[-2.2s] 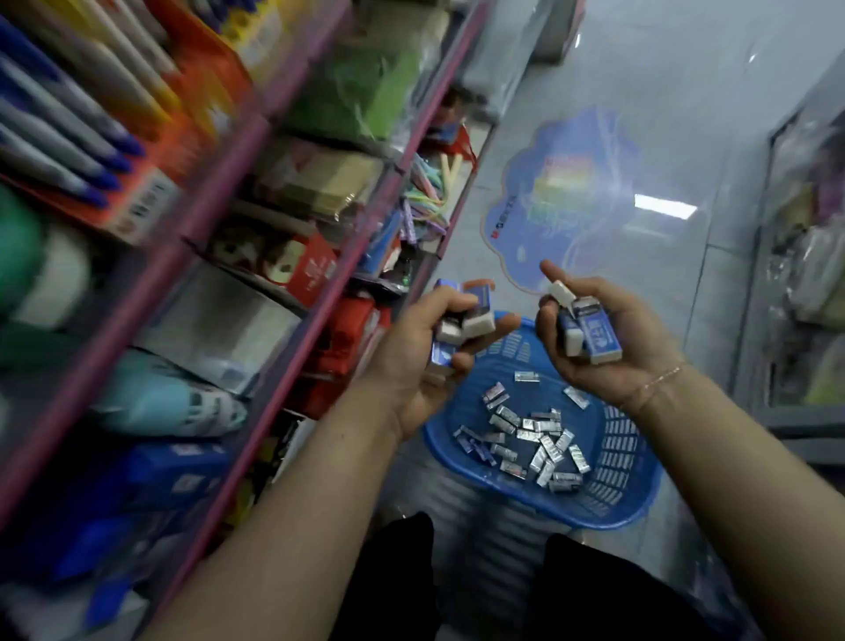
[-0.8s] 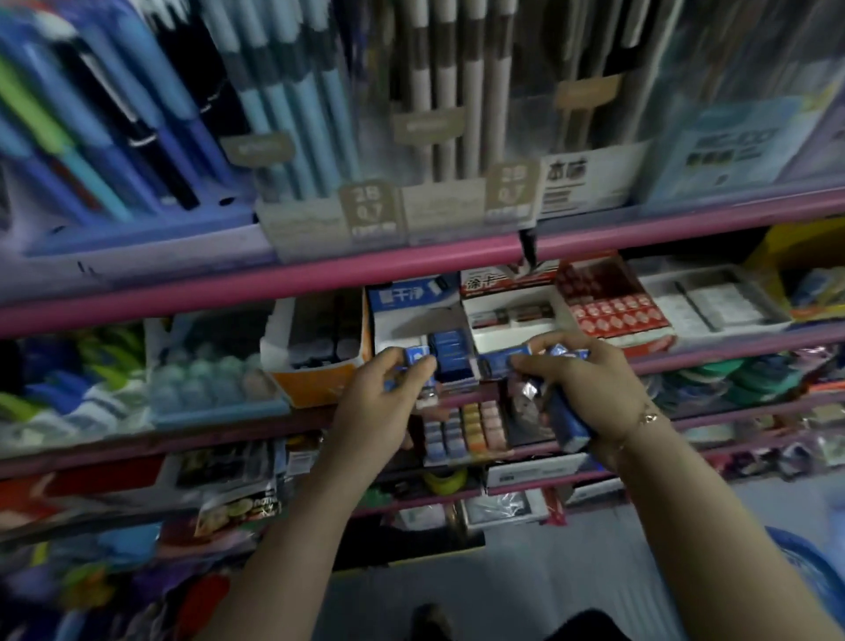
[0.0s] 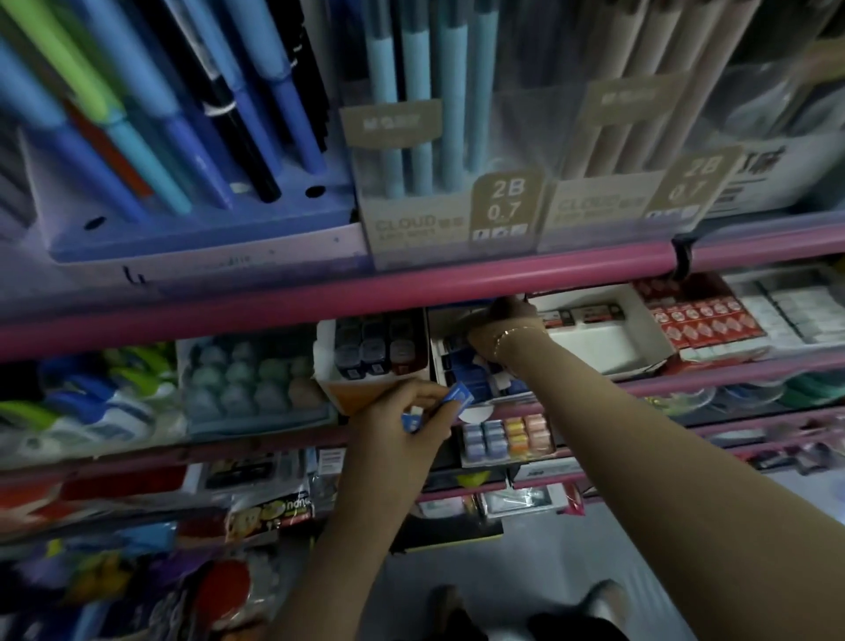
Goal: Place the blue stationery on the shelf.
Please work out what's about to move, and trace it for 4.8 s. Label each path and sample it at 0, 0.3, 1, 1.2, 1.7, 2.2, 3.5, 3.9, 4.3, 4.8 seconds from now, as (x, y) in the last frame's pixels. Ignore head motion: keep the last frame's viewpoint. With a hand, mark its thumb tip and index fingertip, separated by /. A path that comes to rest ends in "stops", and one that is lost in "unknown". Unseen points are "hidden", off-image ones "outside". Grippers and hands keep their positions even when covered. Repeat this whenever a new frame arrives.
bunch of blue erasers: (436, 406) (434, 411) (414, 420) (405, 432) (424, 472) (445, 460) hidden hidden hidden (514, 319)
bunch of blue erasers: (494, 370) (504, 369) (533, 367) (488, 351) (471, 356) (520, 375) hidden hidden hidden (573, 349)
left hand: (461, 401)/(459, 399) (459, 402)/(452, 408) (455, 389)/(458, 405) (438, 412)/(438, 434) (433, 443)/(437, 434) (469, 399)/(489, 416) (496, 306)/(497, 300) (486, 313)/(476, 312) unknown
right hand: (464, 313)/(472, 317) (467, 325)/(482, 311) (506, 344)/(515, 355) (475, 310)/(483, 309) (468, 318)/(479, 318) (484, 321)/(491, 336) (542, 404)/(519, 381) (545, 400)/(523, 384) (542, 398)/(524, 383) (559, 309)/(574, 314)

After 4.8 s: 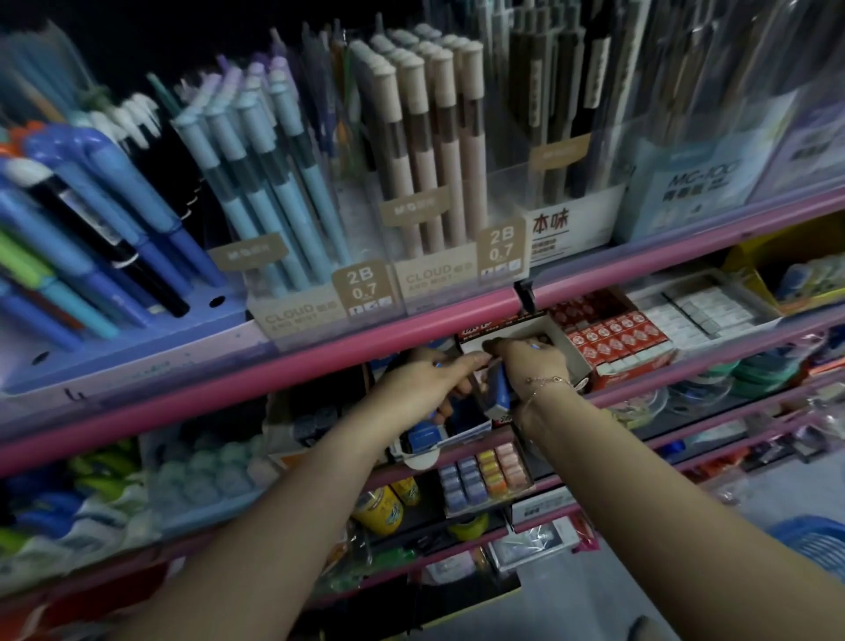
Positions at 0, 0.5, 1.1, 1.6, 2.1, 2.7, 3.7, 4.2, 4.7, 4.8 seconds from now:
bunch of blue erasers: (438, 366) (405, 424) (391, 461) (351, 456) (358, 535) (385, 512) (401, 484) (396, 492) (409, 435) (421, 422)
bunch of blue erasers: (499, 383) (456, 396) (439, 406) (437, 393) (421, 398) (429, 410) (430, 405) (431, 402) (457, 419) (468, 405)
left hand: (483, 354)/(472, 386) (437, 407)/(446, 420) (411, 418)/(421, 432) (382, 432)/(396, 436) (373, 485)/(383, 490) (370, 456)/(383, 456) (410, 457)/(403, 428) (391, 466)/(406, 444) (408, 436)/(416, 423) (421, 440)/(424, 435)
right hand: (481, 349)/(493, 352) (458, 366)/(463, 370) (417, 407)/(420, 406) (444, 393)/(428, 388) (398, 417)/(392, 420) (417, 423)/(404, 423) (432, 415)/(416, 425) (403, 429)/(396, 424) (422, 444)/(411, 421) (438, 425)/(432, 394)

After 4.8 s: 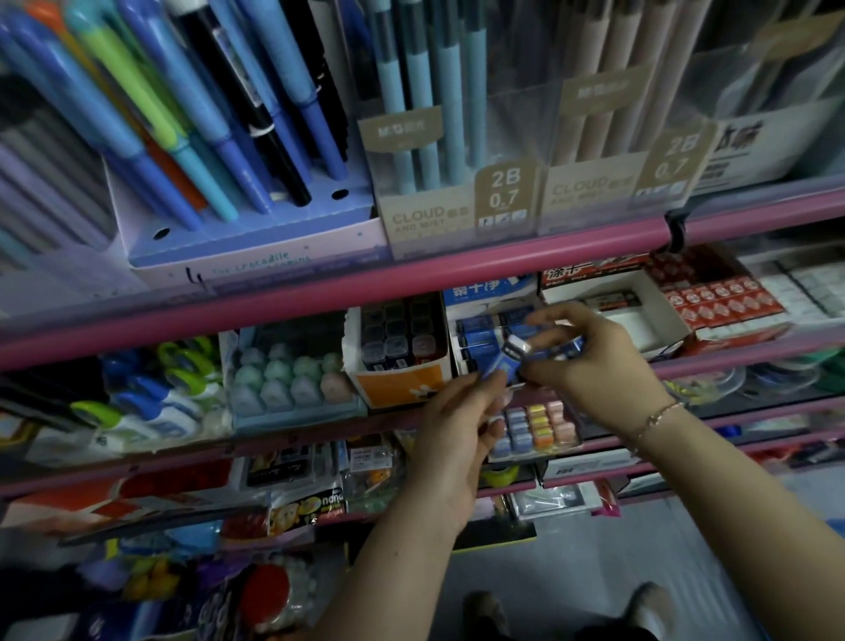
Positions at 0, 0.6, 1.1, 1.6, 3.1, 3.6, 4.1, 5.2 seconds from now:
bunch of blue erasers: (503, 361) (498, 333) (494, 341) (491, 349) stops
bunch of blue erasers: (561, 348) (542, 328) (485, 340) (525, 343) hidden hidden (574, 368) (543, 307)
left hand: (503, 377)/(506, 373) (534, 378)/(500, 352) (512, 394)/(493, 360) (545, 360)/(547, 362) (489, 316)/(482, 318) (486, 312)/(493, 314) (473, 320)/(486, 321) (540, 315)/(536, 297)
right hand: (523, 365)/(525, 332) (508, 340)/(508, 336) (472, 337)/(466, 331) (500, 307)/(501, 302) (533, 369)/(530, 373) (541, 379)/(528, 373) (549, 359)/(533, 362) (556, 305)/(559, 309)

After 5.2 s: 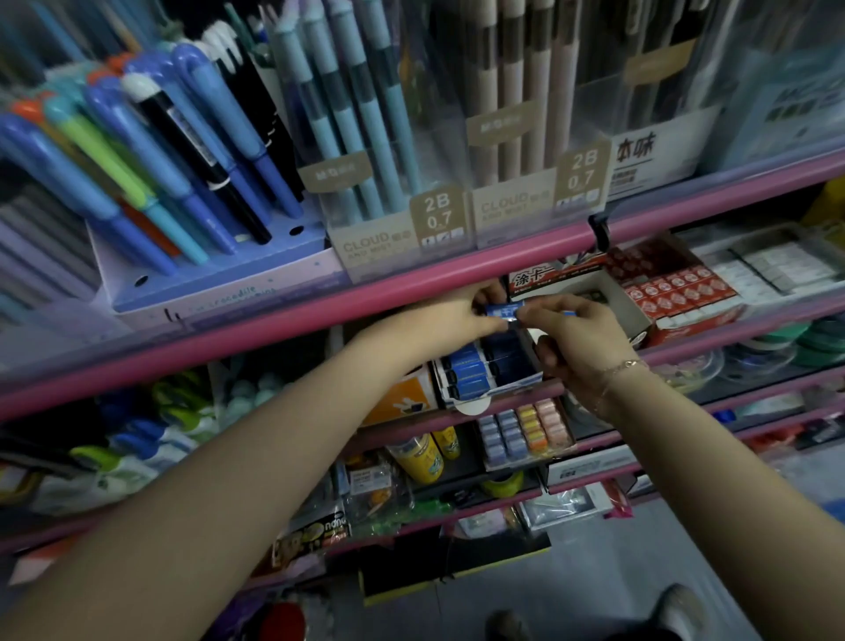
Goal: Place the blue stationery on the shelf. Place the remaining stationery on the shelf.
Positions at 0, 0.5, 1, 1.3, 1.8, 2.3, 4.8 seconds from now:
bunch of blue erasers: (510, 313) (516, 317) (522, 322) (526, 324) (510, 342) (493, 340) (493, 340)
right hand: (520, 309)/(522, 313) (529, 385)/(510, 372) (541, 333)/(536, 328) (518, 348)/(510, 317) (503, 334)/(521, 320) (511, 360)/(504, 353) (832, 622)/(830, 616)

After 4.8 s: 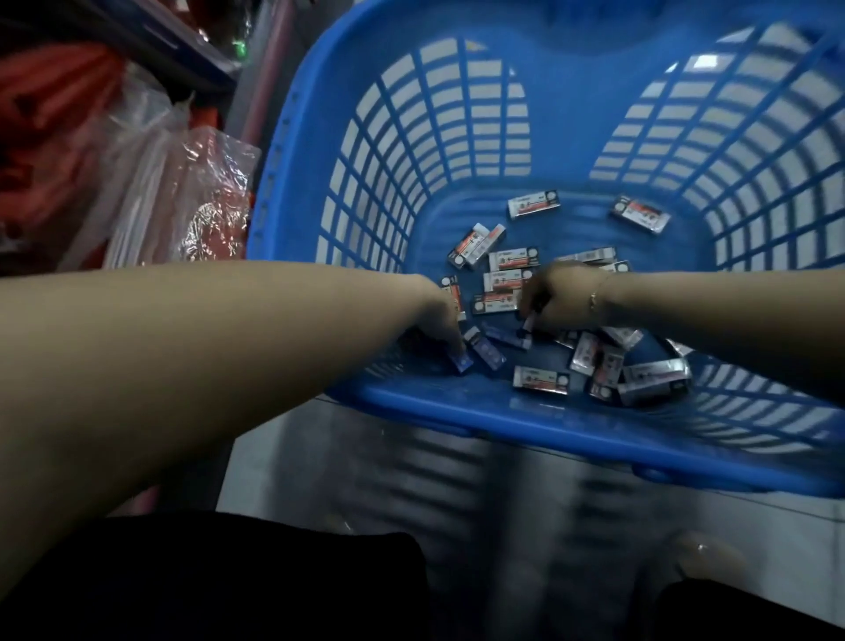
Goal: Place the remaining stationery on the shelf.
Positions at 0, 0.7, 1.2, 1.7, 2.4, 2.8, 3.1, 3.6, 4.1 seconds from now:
small bunch of blue erasers: (456, 354) (427, 277) (369, 126) hidden hidden hidden hidden hidden hidden
small bunch of blue erasers: (495, 344) (513, 227) outside hidden hidden hidden hidden hidden hidden

